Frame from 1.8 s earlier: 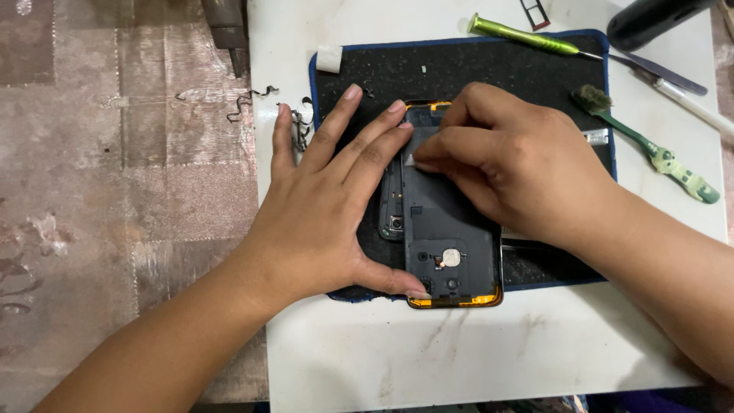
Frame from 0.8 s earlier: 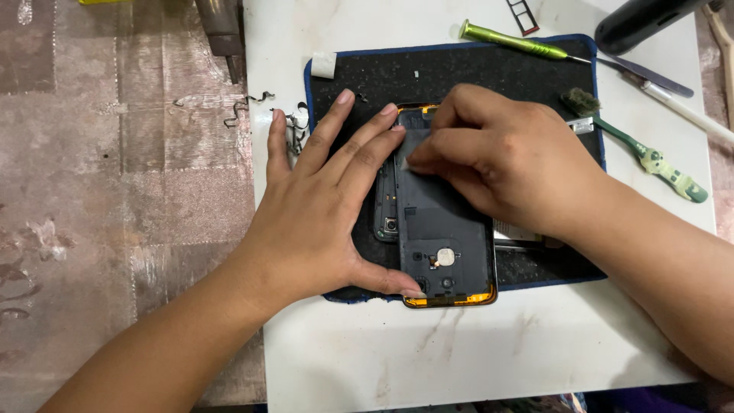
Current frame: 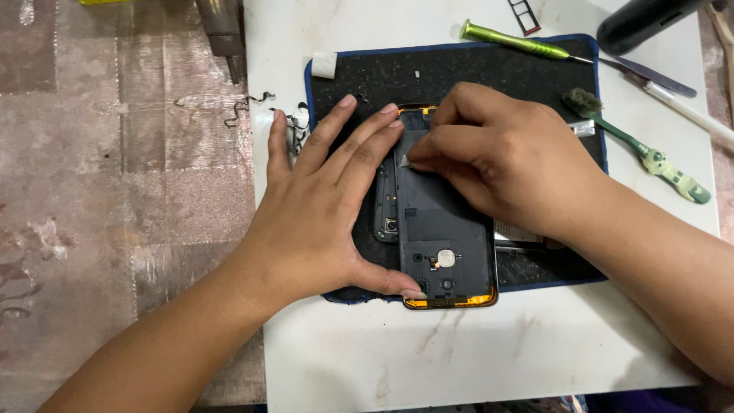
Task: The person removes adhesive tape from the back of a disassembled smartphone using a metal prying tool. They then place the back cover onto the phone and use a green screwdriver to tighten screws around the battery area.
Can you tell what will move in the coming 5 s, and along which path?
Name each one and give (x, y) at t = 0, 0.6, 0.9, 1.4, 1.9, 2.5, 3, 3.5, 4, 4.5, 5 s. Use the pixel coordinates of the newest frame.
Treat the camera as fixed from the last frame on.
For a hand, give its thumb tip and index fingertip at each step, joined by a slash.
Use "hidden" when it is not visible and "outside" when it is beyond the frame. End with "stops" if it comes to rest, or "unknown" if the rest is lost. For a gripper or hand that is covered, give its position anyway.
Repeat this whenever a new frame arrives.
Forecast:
dark blue phone back cover: (446, 206) (449, 208) (447, 206) (444, 197) (444, 204) (442, 197) (307, 33) (297, 35) (314, 72) (410, 99) (514, 144)
flat metal prying blade: (498, 145) (499, 148) (512, 127) hidden hidden (587, 68) (570, 80) (555, 90) (544, 94) (541, 93) (537, 93)
left hand: (413, 307)/(388, 125) (414, 306)/(387, 126) (414, 306)/(390, 127) (395, 225)/(383, 172) (433, 319)/(437, 291) (407, 288)/(405, 277) (226, 121)/(183, 112) (214, 115)/(183, 114) (220, 130)/(201, 115) (274, 152)/(263, 130) (274, 131)/(300, 155)
right hand: (436, 170)/(419, 156) (436, 170)/(420, 155) (448, 133)/(445, 119) (519, 72)/(541, 77) (540, 62)/(567, 43) (542, 60)/(521, 27) (499, 88)/(492, 74) (469, 118)/(466, 107) (514, 87)/(521, 71) (484, 206)/(479, 141) (533, 217)/(525, 138)

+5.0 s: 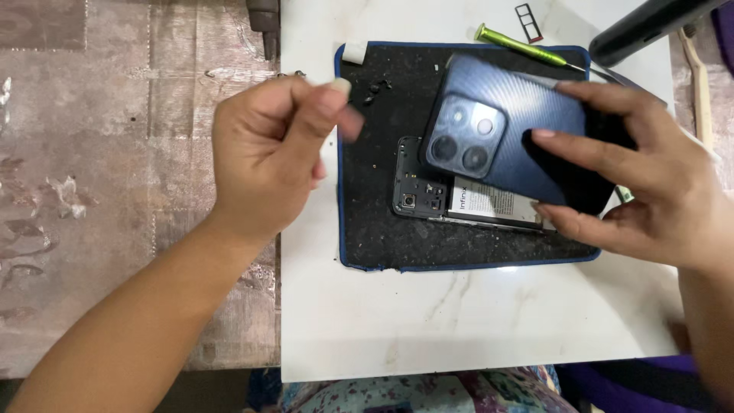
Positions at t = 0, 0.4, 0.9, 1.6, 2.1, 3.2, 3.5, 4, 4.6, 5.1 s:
dark blue phone back cover: (528, 140) (541, 142) (558, 122) (572, 115) (612, 106) (478, 183) stops
left hand: (317, 102)/(335, 129) (364, 148)/(355, 169) (381, 117)/(374, 111) (371, 176)/(371, 164) (354, 118)/(350, 111) (413, 207)/(423, 143) (411, 234)/(425, 146) stops
right hand: (541, 207)/(542, 132) (568, 210)/(555, 140) (574, 196)/(574, 118) (584, 190)/(594, 110) (614, 193)/(632, 96) (510, 241)/(489, 177) (510, 244)/(488, 180) (510, 245)/(484, 183) (511, 255)/(487, 181) (529, 228)/(544, 138)

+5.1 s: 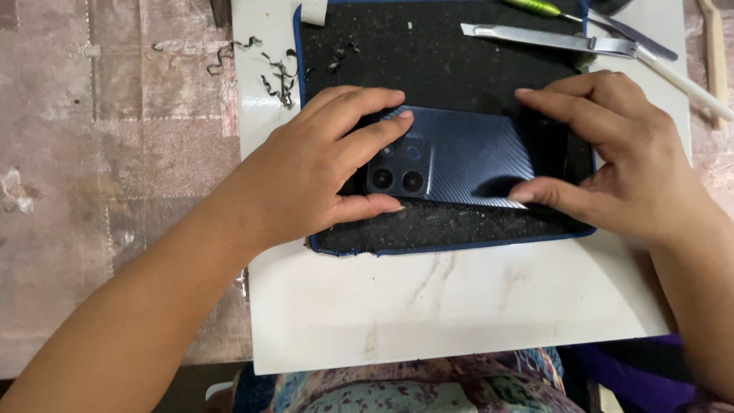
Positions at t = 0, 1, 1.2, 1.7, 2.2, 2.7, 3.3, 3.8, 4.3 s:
dark blue phone back cover: (464, 157) (502, 122) (539, 75) (543, 73) (517, 54) (470, 58) stops
green screwdriver: (532, 5) (532, 5) (532, 5) (532, 5) (532, 5) (532, 5) (532, 5) (532, 5) outside
left hand: (394, 213)/(405, 122) (402, 208)/(383, 52) (390, 233)/(390, 82) (392, 224)/(401, 96) (396, 232)/(399, 123) (392, 236)/(393, 127) (394, 241)/(393, 132) (396, 242)/(397, 135) (401, 256)/(406, 145)
right hand: (519, 202)/(535, 102) (539, 195)/(551, 93) (570, 167)/(582, 67) (567, 153)/(586, 63) (547, 122)/(577, 25) (685, 53)/(682, 43) (639, 62)/(627, 22) (592, 7)/outside outside

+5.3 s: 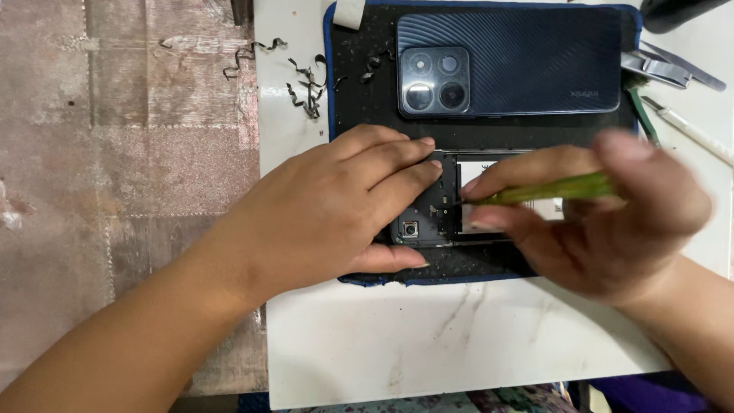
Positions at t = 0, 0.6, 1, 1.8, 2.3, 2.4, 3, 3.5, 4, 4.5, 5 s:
green screwdriver: (545, 190) (522, 207) (503, 224) (496, 213) (498, 222) (504, 224) (496, 216) (517, 209) (559, 206) (595, 211) (635, 167)
left hand: (419, 270)/(428, 167) (416, 270)/(421, 168) (414, 270)/(422, 168) (413, 268)/(423, 169) (412, 270)/(419, 175) (412, 270)/(419, 177) (413, 264)/(423, 168) (411, 273)/(425, 170) (403, 273)/(425, 160) (390, 280)/(422, 132) (366, 133)/(372, 113)
right hand: (492, 209)/(580, 127) (564, 195)/(480, 219) (506, 231)/(470, 211) (469, 218)/(495, 209) (461, 227)/(496, 212) (463, 227)/(481, 222) (463, 223)/(519, 204) (573, 200)/(500, 210) (534, 222)/(535, 155) (529, 215)/(547, 168) (632, 175)/(621, 159)

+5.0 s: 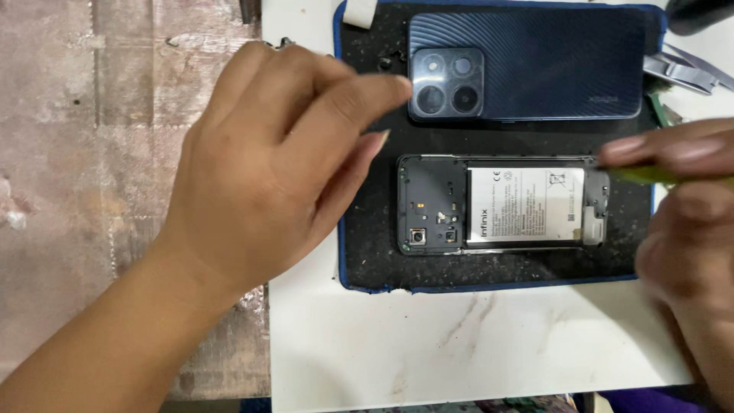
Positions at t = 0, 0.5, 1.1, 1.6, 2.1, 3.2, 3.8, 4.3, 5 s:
green screwdriver: (654, 174) outside outside outside outside outside (627, 219) (667, 231) (623, 237)
left hand: (371, 135)/(378, 115) (440, 231)/(466, 153) (431, 260)/(466, 162) (394, 269)/(434, 184) (401, 274)/(436, 183) (429, 275)/(479, 212) (427, 268)/(481, 208) (415, 255)/(467, 204) (402, 247)/(448, 192)
right hand: (647, 181)/(636, 163) (699, 189)/outside (723, 112)/outside outside (681, 146)/outside (641, 171)/outside (610, 250)/(659, 182) (606, 250)/(665, 224) (582, 271)/(633, 245)

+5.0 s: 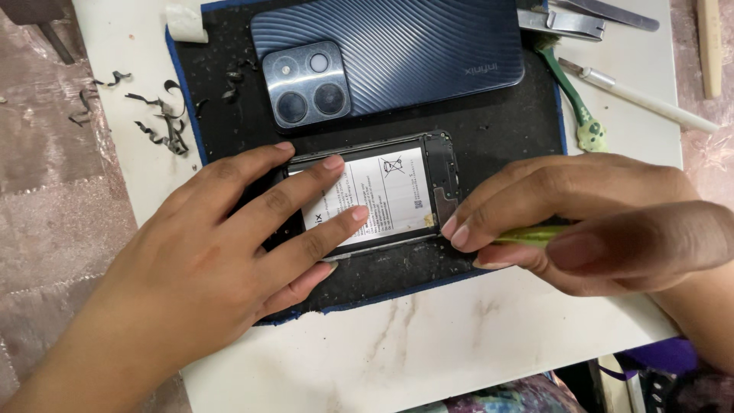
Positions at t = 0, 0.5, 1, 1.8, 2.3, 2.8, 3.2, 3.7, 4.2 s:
green screwdriver: (528, 236) (528, 247) (522, 258) (522, 286) (509, 262) (505, 262) (496, 257) (502, 250) (514, 240)
right hand: (507, 270)/(517, 254) (534, 281)/(529, 265) (533, 294)/(472, 244) (536, 326)/(465, 248) (519, 288)/(472, 244) (499, 305)/(473, 264) (524, 283)/(470, 236) (527, 275)/(468, 232) (493, 285)/(484, 246)

